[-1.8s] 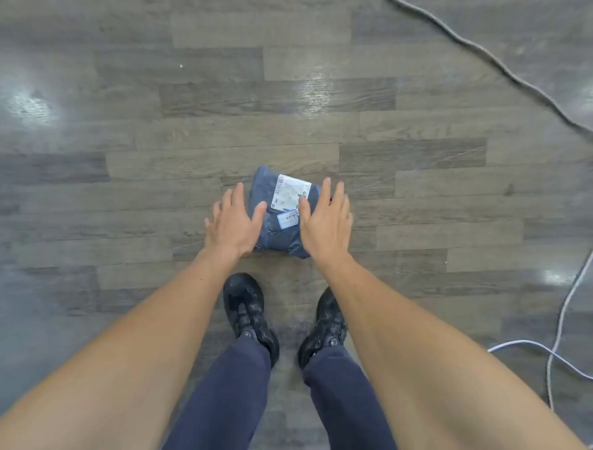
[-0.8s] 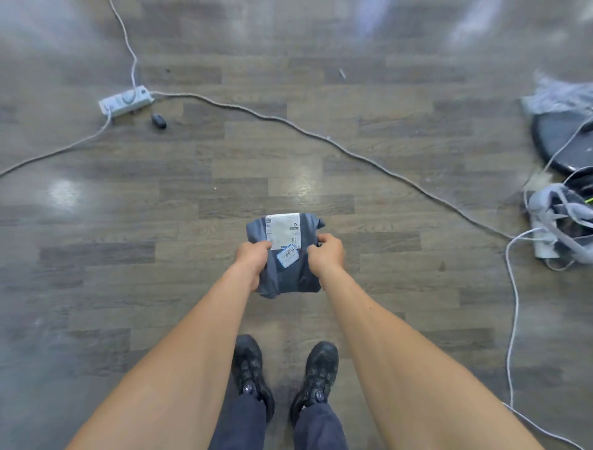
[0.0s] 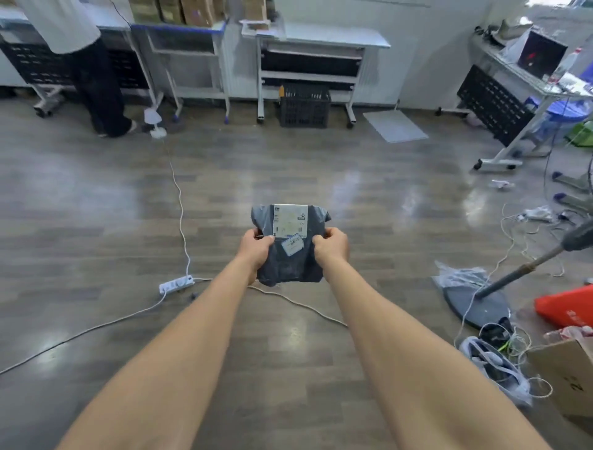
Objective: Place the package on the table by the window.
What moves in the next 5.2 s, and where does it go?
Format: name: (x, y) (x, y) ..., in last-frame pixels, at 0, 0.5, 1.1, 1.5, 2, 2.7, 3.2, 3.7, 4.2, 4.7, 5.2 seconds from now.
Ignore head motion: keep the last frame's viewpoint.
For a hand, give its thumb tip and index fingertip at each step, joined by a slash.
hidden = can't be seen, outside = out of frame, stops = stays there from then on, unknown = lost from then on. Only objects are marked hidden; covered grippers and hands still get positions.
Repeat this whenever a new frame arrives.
grey plastic mailer package: (290, 244) (259, 174) (235, 75) (280, 32) (278, 1) outside outside outside outside outside outside
left hand: (272, 238)/(269, 233) (235, 160)/(236, 160) (209, 58)/(212, 58) (258, 22)/(261, 20) outside outside outside outside outside outside outside
right hand: (316, 239)/(312, 233) (298, 164)/(300, 173) (283, 71)/(282, 72) (306, 34)/(305, 36) (296, 5)/(295, 1) outside outside outside outside outside outside

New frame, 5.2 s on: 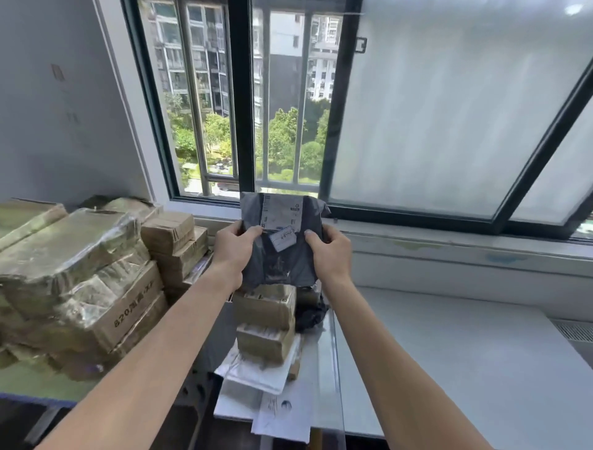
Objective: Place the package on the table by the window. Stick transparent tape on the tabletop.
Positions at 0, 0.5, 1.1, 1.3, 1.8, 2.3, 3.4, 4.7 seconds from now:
grey plastic mailer package: (281, 240) (273, 226) (268, 229) (270, 232) (260, 236) (253, 234) (259, 238) (247, 244)
left hand: (261, 225)/(263, 226) (256, 205)/(259, 207) (255, 203)/(255, 207) (256, 201)/(257, 207) (241, 202)/(243, 209) (237, 221)/(234, 223) (239, 188)/(226, 187) (336, 304)/(327, 306)
right hand: (308, 232)/(306, 230) (296, 210)/(296, 210) (293, 208)/(292, 211) (291, 207)/(293, 213) (278, 204)/(280, 208) (263, 202)/(262, 201) (276, 199)/(276, 189) (347, 293)/(339, 292)

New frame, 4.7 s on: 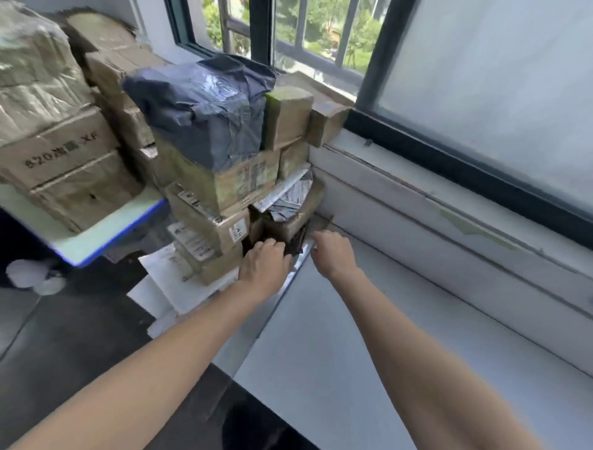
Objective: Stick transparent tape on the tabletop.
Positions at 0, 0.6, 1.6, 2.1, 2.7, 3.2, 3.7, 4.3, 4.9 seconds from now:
clear plastic strip: (296, 264) (291, 274) (291, 271) (300, 279) (374, 331) (486, 411) (568, 447) outside outside
left hand: (289, 254)/(282, 251) (286, 282)/(281, 287) (269, 292)/(280, 294) (292, 324)/(295, 324) (355, 355)/(359, 367) (471, 432)/(474, 449) outside outside outside
right hand: (320, 247)/(312, 240) (322, 251)/(319, 251) (319, 241)/(319, 240) (332, 249)/(335, 253) (399, 300)/(403, 304) (497, 366)/(505, 373) (571, 398)/(583, 409) outside outside

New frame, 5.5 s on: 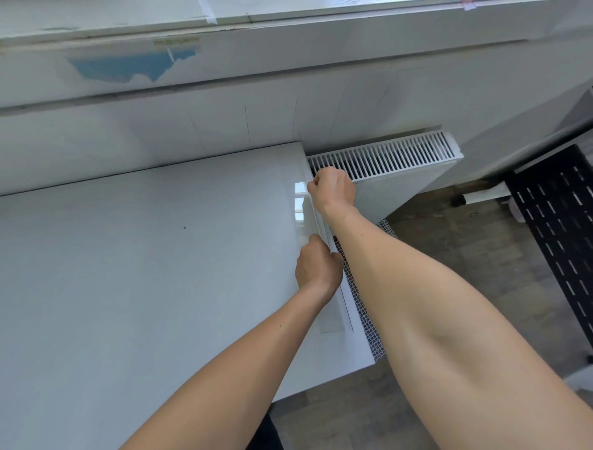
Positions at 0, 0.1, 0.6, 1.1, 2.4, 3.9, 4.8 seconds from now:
clear plastic strip: (318, 234) (318, 233) (321, 230) (324, 230) (313, 248) stops
left hand: (326, 257)/(326, 254) (326, 255)/(326, 253) (328, 249)/(329, 248) (330, 249)/(332, 247) (198, 183)/(173, 167) outside outside
right hand: (319, 182)/(317, 192) (319, 181)/(318, 191) (322, 180)/(321, 189) (323, 179)/(322, 188) (248, 157)/(267, 134) outside outside

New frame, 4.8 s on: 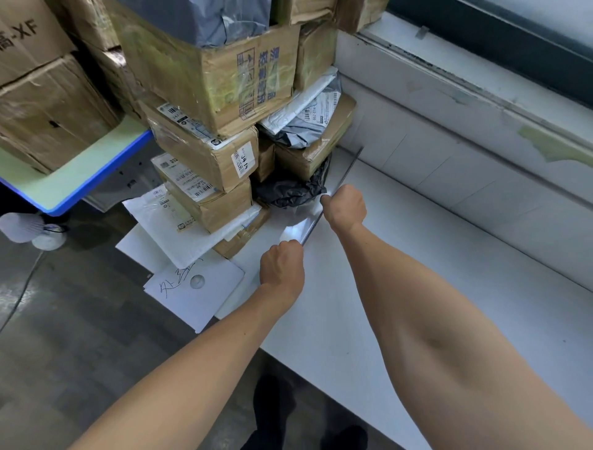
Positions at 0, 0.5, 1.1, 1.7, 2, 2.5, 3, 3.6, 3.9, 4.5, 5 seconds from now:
clear plastic strip: (294, 239) (307, 247) (399, 324) (499, 394) (533, 417) (589, 447) outside (586, 443) (587, 442) (582, 411) (582, 411)
left hand: (286, 254)/(290, 253) (311, 263)/(317, 261) (411, 330)/(419, 336) (521, 398)/(538, 419) (558, 424)/(581, 449) outside outside outside outside outside/(572, 306) (469, 260)/(443, 233)
right hand: (328, 198)/(335, 205) (356, 207)/(363, 209) (459, 267)/(469, 270) (552, 331)/(571, 340) (590, 360)/outside outside outside outside outside outside (503, 255)/(523, 233)

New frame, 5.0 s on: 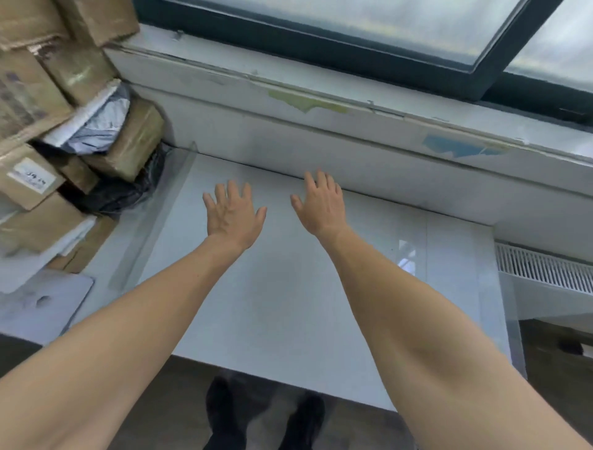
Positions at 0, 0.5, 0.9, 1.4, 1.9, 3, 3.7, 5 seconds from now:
clear plastic strip: hidden hidden (143, 227) (144, 223) (138, 222) (234, 255) (314, 262) (336, 256)
left hand: (262, 205)/(243, 190) (133, 214)/(111, 206) (140, 241)/(137, 239) (130, 247)/(133, 243) (121, 244)/(124, 249) (230, 283)/(232, 282) (311, 282)/(314, 282) (337, 274)/(339, 274)
right hand: (294, 194)/(310, 173) (162, 187)/(179, 160) (155, 192)/(172, 198) (160, 191)/(168, 199) (162, 184)/(169, 188) (258, 231)/(257, 229) (337, 236)/(337, 236) (354, 228)/(356, 229)

